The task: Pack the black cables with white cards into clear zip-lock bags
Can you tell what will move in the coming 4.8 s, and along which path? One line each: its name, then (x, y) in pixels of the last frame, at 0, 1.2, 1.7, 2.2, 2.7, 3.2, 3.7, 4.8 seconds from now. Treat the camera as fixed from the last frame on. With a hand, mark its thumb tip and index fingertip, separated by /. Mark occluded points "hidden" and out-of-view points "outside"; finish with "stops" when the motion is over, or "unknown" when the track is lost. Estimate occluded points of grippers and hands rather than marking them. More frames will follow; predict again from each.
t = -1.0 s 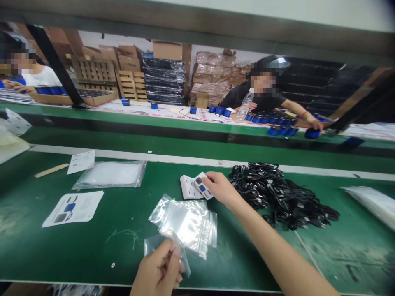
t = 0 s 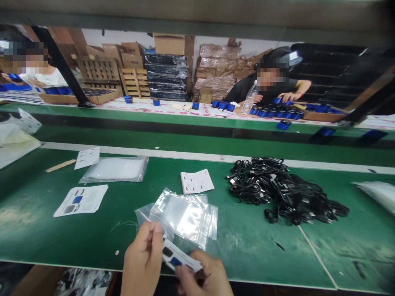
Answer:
clear zip-lock bag: (154, 224) (169, 238) (173, 236) (176, 234) (180, 231) (184, 233) (189, 242) (186, 270)
white printed card: (180, 259) (180, 245) (179, 237) (178, 229) (179, 227) (183, 229) (188, 240) (187, 274)
coiled black cable: hidden hidden (285, 203) (235, 240) (209, 242) (198, 247) (191, 237) (187, 272)
right hand: (177, 266)/(179, 279) (185, 248)/(185, 238) (278, 193)/(277, 191) (238, 238)/(236, 234) (211, 244)/(211, 245) (210, 274)/(198, 239) (201, 259)/(202, 259) (203, 253)/(202, 261)

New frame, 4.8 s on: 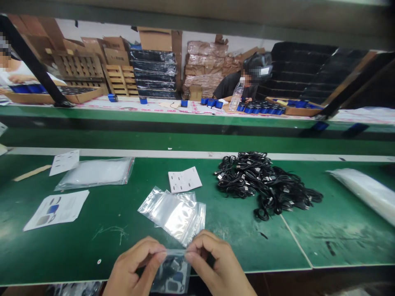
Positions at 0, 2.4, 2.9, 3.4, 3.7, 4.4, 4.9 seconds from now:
clear zip-lock bag: hidden (153, 250) (158, 248) (157, 249) (162, 252) (146, 252) (157, 243)
right hand: (189, 252)/(187, 261) (169, 264)/(177, 267) (172, 269)/(173, 275) (171, 270)/(168, 273) (174, 264)/(165, 254) (182, 250)/(176, 261) (170, 172)/(181, 171)

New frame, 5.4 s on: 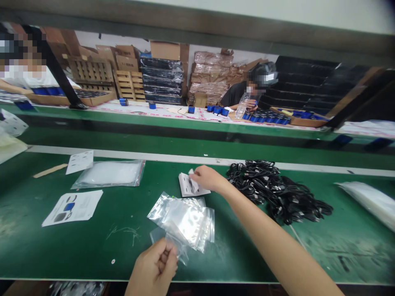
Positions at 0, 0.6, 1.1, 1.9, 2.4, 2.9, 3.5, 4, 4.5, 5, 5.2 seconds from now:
clear zip-lock bag: (169, 246) (149, 224) (152, 221) (176, 244) hidden hidden (174, 233) (174, 233) (179, 233) (181, 239) (179, 243)
white printed card: (196, 183) (177, 270) (184, 274) (182, 250) hidden hidden (177, 229) (176, 229) (179, 228) (179, 234) (177, 238)
coiled black cable: hidden hidden hidden hidden hidden (250, 195) (219, 223) (209, 242) (200, 247) (189, 248) (184, 252)
left hand: (178, 248)/(176, 261) (156, 235)/(158, 243) (156, 237)/(157, 248) (178, 261)/(181, 262) unknown
right hand: (190, 175)/(194, 179) (174, 269)/(174, 249) (186, 273)/(182, 281) (193, 269)/(186, 277) (212, 236)/(206, 222) (248, 193)/(246, 191) (230, 239)/(219, 214) (221, 242)/(217, 246) (212, 250)/(208, 257) (205, 253)/(204, 245) (203, 255)/(199, 259)

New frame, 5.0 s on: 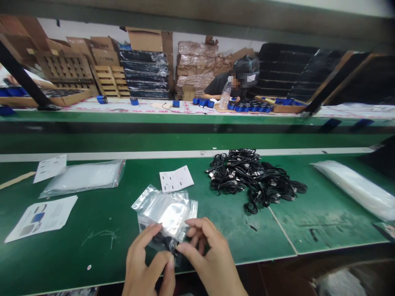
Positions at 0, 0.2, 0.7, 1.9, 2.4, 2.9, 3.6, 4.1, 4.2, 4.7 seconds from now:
clear zip-lock bag: (158, 235) (156, 240) (164, 242) (161, 273) (163, 272) (166, 274) (155, 279) hidden hidden hidden
white printed card: (154, 231) (152, 235) (160, 240) (160, 279) (163, 279) (166, 280) (154, 284) hidden hidden hidden
coiled black cable: (165, 243) (161, 247) (170, 246) (162, 272) (164, 275) (166, 276) (155, 281) hidden hidden hidden
clear zip-lock bag: hidden hidden hidden hidden hidden hidden (171, 215) (166, 217) (166, 218) (142, 247)
right hand: (183, 245)/(181, 238) (180, 248)/(176, 252) (180, 252)/(178, 254) (181, 255)/(181, 265) (181, 249)/(178, 261) (176, 249)/(174, 262) (160, 260)/(163, 276) (162, 235)/(162, 226) (165, 238)/(162, 230) (154, 263)/(151, 264)

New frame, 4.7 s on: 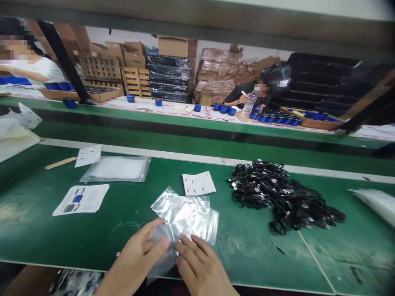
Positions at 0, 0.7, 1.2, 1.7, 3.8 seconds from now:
clear zip-lock bag: (170, 245) (182, 227) (176, 237) (176, 233) (172, 237)
left hand: (166, 235)/(166, 225) (150, 213)/(158, 206) (156, 224)/(155, 213) (186, 250)/(187, 247) (181, 241)/(178, 259)
right hand: (184, 264)/(177, 264) (203, 224)/(202, 230) (193, 231)/(194, 239) (186, 259)/(190, 264) (192, 197)/(194, 184)

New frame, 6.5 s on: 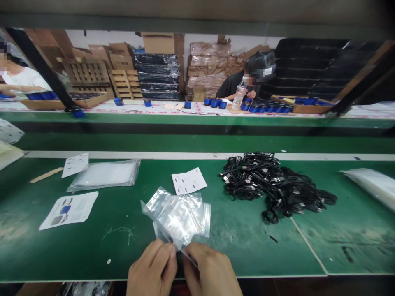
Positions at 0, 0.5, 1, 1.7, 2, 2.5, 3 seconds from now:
clear zip-lock bag: (162, 225) (168, 236) (164, 230) (166, 217) (166, 216) (169, 219) (181, 225)
white printed card: (176, 245) (172, 240) (164, 226) (167, 213) (165, 212) (168, 216) (179, 221)
coiled black cable: (271, 211) (271, 211) (271, 211) (220, 237) (194, 250) (189, 242) (191, 237)
left hand: (175, 252)/(176, 255) (176, 256)/(179, 261) (178, 239)/(179, 247) (183, 233)/(182, 242) (176, 236)/(180, 237) (177, 247)/(182, 250) (180, 250)/(185, 260)
right hand: (190, 259)/(182, 265) (190, 257)/(184, 264) (198, 235)/(189, 219) (215, 237)/(216, 239) (193, 256)/(201, 264) (192, 246)/(187, 253) (187, 262)/(183, 253)

